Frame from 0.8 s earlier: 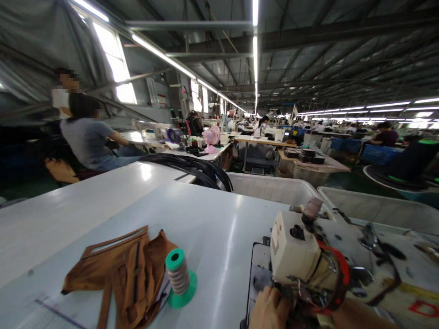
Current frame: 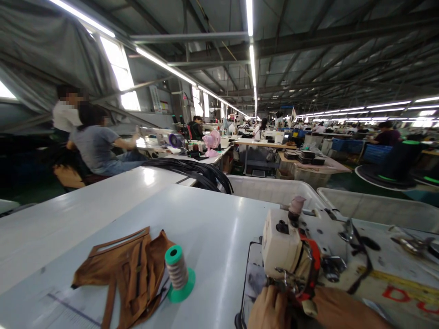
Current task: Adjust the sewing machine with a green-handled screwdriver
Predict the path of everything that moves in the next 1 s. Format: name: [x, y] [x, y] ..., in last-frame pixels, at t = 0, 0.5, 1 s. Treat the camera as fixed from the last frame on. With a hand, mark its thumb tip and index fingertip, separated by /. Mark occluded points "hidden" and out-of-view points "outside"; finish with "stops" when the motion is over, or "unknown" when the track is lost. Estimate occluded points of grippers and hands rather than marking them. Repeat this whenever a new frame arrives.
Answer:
left hand: [278, 315]/[288, 301] [280, 322]/[287, 297] [282, 325]/[286, 294]

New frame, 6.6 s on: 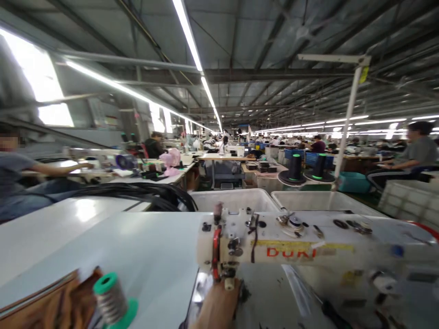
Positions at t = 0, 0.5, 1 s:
green-handled screwdriver: [329, 310] [329, 310] [260, 260]
left hand: [225, 293]/[237, 291] [224, 309]/[230, 304] [222, 318]/[228, 303]

